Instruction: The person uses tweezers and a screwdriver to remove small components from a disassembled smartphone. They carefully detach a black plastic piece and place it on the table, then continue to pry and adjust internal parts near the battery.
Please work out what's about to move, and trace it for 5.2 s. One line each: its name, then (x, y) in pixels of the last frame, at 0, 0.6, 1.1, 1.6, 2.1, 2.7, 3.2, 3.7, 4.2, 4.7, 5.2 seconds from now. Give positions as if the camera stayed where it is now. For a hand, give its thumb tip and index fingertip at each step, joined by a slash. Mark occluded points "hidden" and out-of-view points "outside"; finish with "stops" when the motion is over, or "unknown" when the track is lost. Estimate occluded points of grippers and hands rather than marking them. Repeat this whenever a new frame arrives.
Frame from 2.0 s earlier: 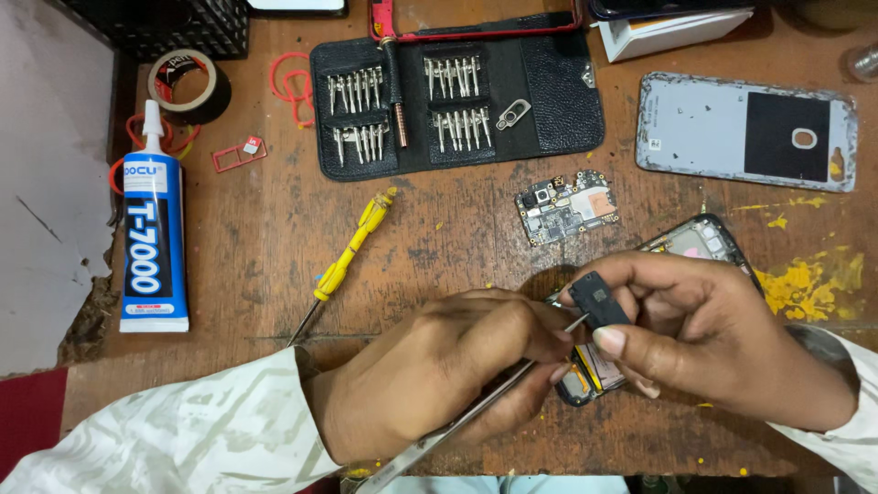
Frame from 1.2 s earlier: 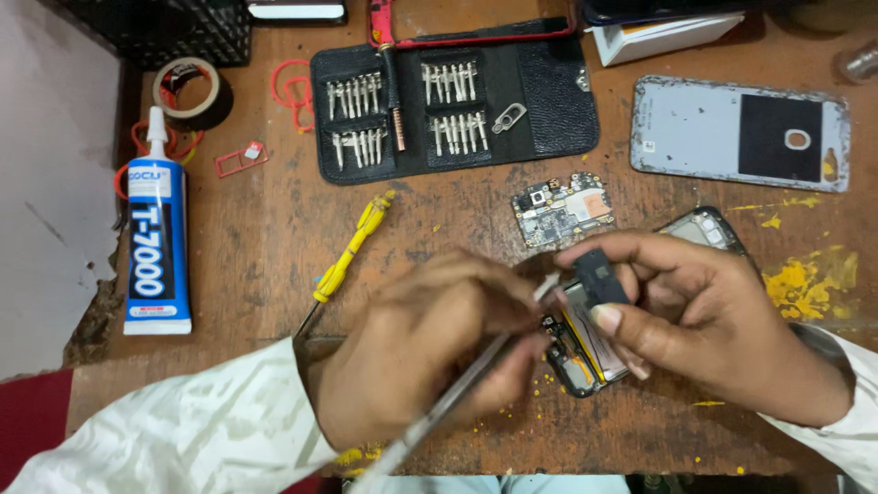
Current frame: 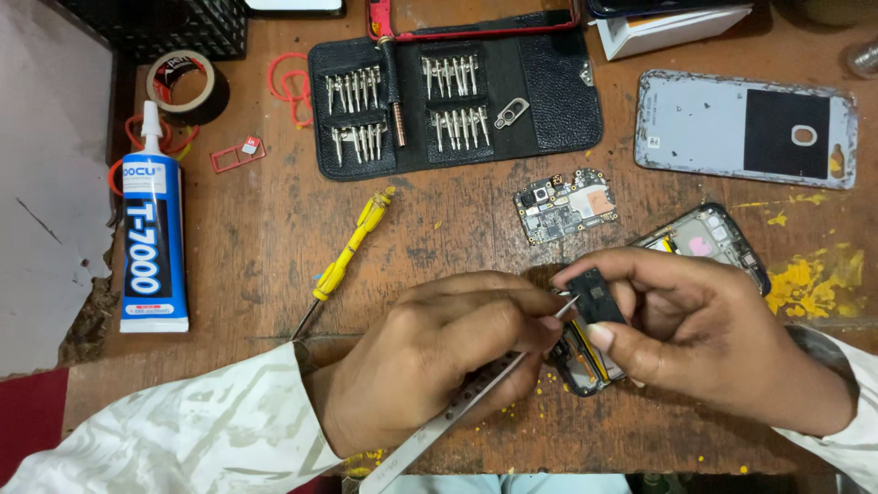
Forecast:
metal tweezers: (466, 401) (463, 397) (456, 399) (457, 405) (452, 400) (449, 383) (447, 373) (448, 377) (457, 390) (452, 390) (468, 381)
small black plastic speaker module: (595, 299) (592, 302) (598, 303) (601, 304) (597, 306) (596, 302) (598, 302) (601, 300) (602, 304) (601, 309) (577, 333)
left hand: (539, 360)/(526, 341) (533, 364)/(522, 344) (540, 365)/(527, 346) (541, 375)/(538, 339) (537, 369)/(537, 349) (537, 364)/(531, 335) (526, 366)/(529, 336) (536, 358)/(534, 322) (536, 369)/(532, 342) (548, 362)/(538, 326) (552, 351)/(553, 314)
right hand: (602, 336)/(571, 283) (600, 341)/(569, 285) (604, 340)/(572, 287) (607, 338)/(574, 294) (603, 347)/(569, 297) (601, 346)/(570, 291) (601, 343)/(571, 278) (602, 345)/(575, 256) (602, 348)/(571, 268) (601, 352)/(570, 276) (584, 374)/(593, 344)

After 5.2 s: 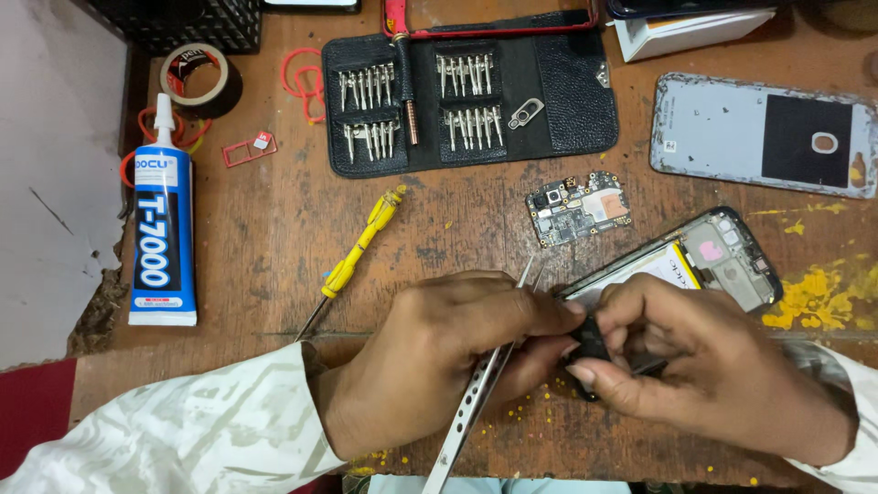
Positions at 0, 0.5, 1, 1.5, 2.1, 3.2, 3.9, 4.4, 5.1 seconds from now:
small black plastic speaker module: (590, 339) (588, 340) (590, 334) (584, 333) (582, 334) (564, 333) (571, 341) (571, 333) (571, 323)
left hand: (565, 357)/(568, 320) (559, 359)/(568, 323) (562, 347)/(559, 324) (554, 352)/(541, 329) (550, 351)/(542, 324) (561, 356)/(561, 310) (553, 345)/(557, 307) (538, 343)/(554, 304) (551, 329)/(550, 293)
right hand: (595, 380)/(606, 350) (592, 376)/(612, 345) (606, 373)/(623, 352) (587, 369)/(609, 346) (586, 365)/(609, 346) (589, 375)/(574, 336) (588, 370)/(570, 332) (600, 358)/(573, 316) (601, 361)/(566, 309)

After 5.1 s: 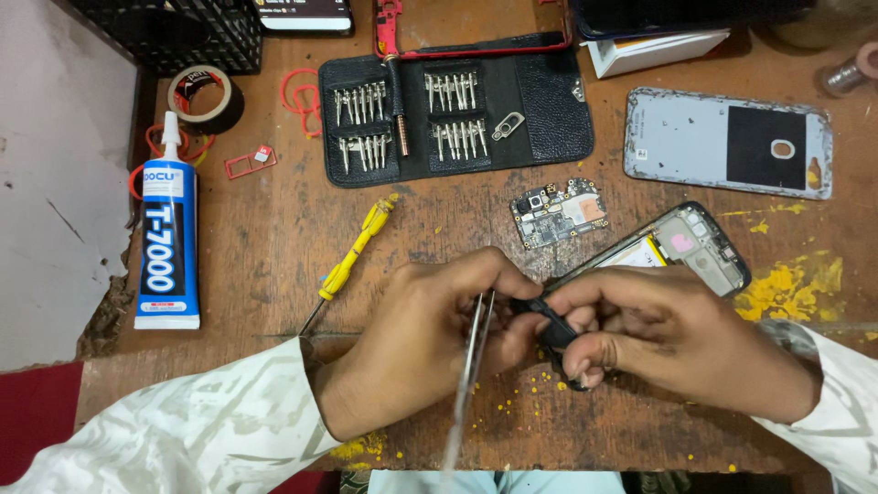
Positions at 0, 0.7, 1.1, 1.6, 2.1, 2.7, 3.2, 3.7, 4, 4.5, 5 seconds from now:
metal tweezers: (469, 368) (470, 364) (414, 344) (482, 387) (505, 390) (519, 396) (522, 396) (548, 392) (547, 394) (540, 391) (534, 375)
small black plastic speaker module: (551, 322) (552, 314) (553, 294) (546, 321) (547, 320) (549, 330) (558, 331) (573, 326) (573, 324) (573, 318) (571, 308)
left hand: (532, 328)/(530, 293) (521, 304)/(534, 275) (525, 309)/(529, 267) (532, 345)/(537, 313) (530, 350)/(536, 314) (521, 370)/(535, 321) (517, 365)/(550, 324) (537, 356)/(528, 323) (516, 358)/(531, 321) (516, 357)/(531, 315) (514, 325)/(513, 292)
right hand: (582, 358)/(548, 309) (596, 338)/(556, 300) (597, 321)/(562, 279) (572, 356)/(560, 329) (580, 356)/(568, 324) (577, 360)/(565, 333) (576, 355)/(579, 336) (581, 350)/(590, 331) (584, 348)/(575, 333) (598, 344)/(581, 325) (592, 331)/(575, 312)

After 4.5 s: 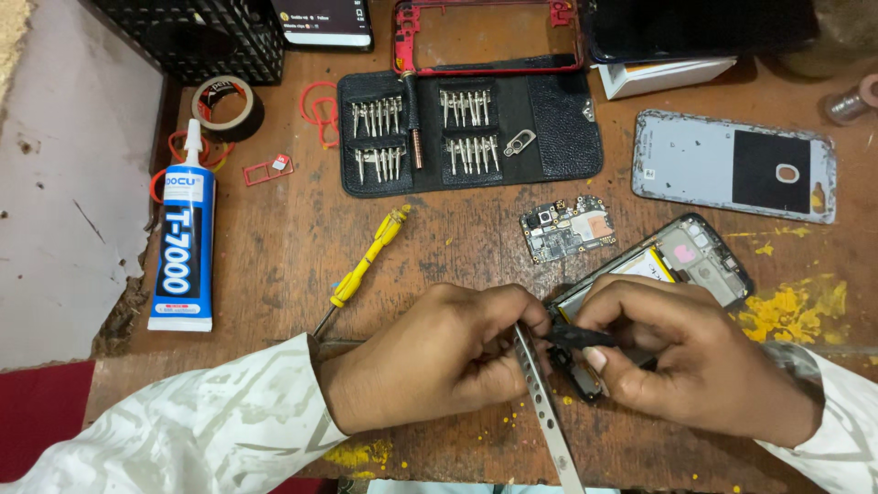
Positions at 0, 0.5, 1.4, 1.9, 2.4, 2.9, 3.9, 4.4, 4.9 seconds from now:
metal tweezers: (546, 409) (541, 392) (489, 413) (463, 401) (443, 359) (453, 300) (458, 461) (445, 448) (495, 455)
small black plastic speaker module: (579, 338) (577, 328) (559, 351) (566, 348) (535, 262) (494, 242) stops
left hand: (522, 375)/(537, 334) (522, 343)/(521, 310) (562, 381)/(504, 363) (545, 349)/(518, 362) (524, 285)/(493, 272) (491, 281)/(469, 244) (489, 445)/(509, 404) (515, 421)/(503, 392) (503, 453)/(494, 435)
right hand: (602, 364)/(586, 345) (597, 351)/(579, 332) (590, 373)/(573, 369) (597, 356)/(567, 360) (691, 328)/(648, 282) (682, 406)/(627, 286) (646, 424)/(588, 309) (641, 430)/(580, 326) (638, 420)/(580, 321)

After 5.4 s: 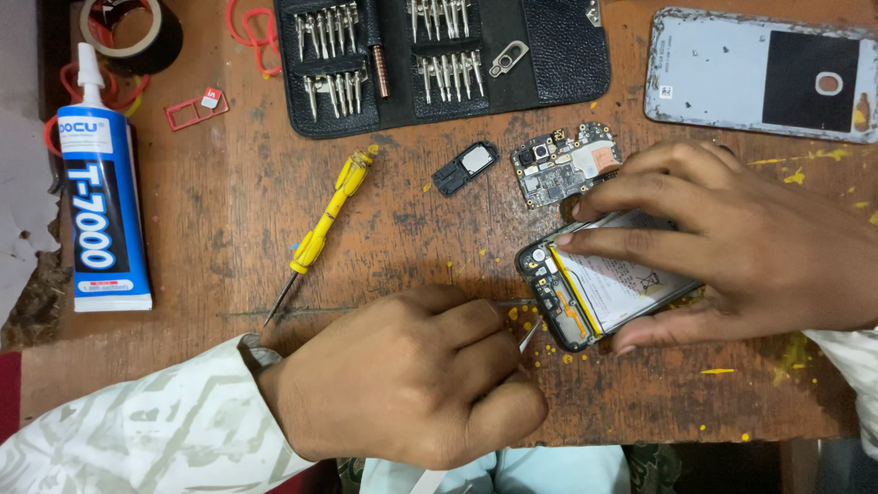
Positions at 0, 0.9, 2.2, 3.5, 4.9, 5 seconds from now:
metal tweezers: (473, 409) (459, 409) (458, 408) (453, 409) (456, 403) (460, 402)
left hand: (487, 409)/(474, 391) (498, 407)/(499, 371) (491, 405)/(495, 375) (488, 409)/(495, 379) (500, 421)/(484, 402) (495, 423)/(485, 402)

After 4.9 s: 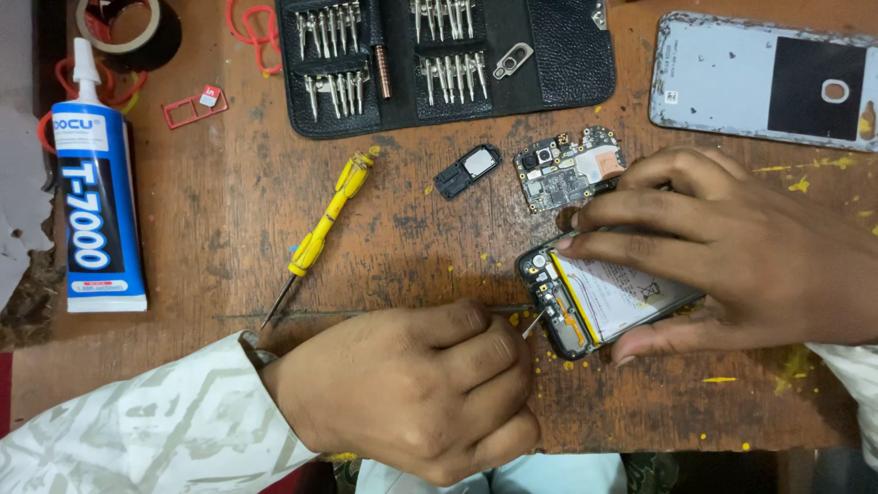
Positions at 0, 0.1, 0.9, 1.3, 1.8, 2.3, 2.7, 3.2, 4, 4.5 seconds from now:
metal tweezers: (460, 405) (463, 404) (462, 407) (462, 406) (465, 403) (466, 405) (462, 407) (433, 376) (430, 320) (433, 329)
left hand: (503, 423)/(488, 404) (499, 425)/(489, 404) (499, 429)/(486, 400) (501, 429)/(491, 402) (492, 427)/(486, 398) (490, 420)/(487, 394) (490, 426)/(488, 400) (524, 351)/(511, 318) (517, 338)/(531, 286) (508, 339)/(535, 295)
right hand: (644, 363)/(577, 249) (640, 365)/(577, 251) (639, 367)/(577, 252) (635, 370)/(573, 255) (645, 363)/(575, 253) (637, 372)/(578, 255) (617, 351)/(560, 273) (612, 398)/(578, 325) (590, 392)/(568, 331) (552, 397)/(608, 278)

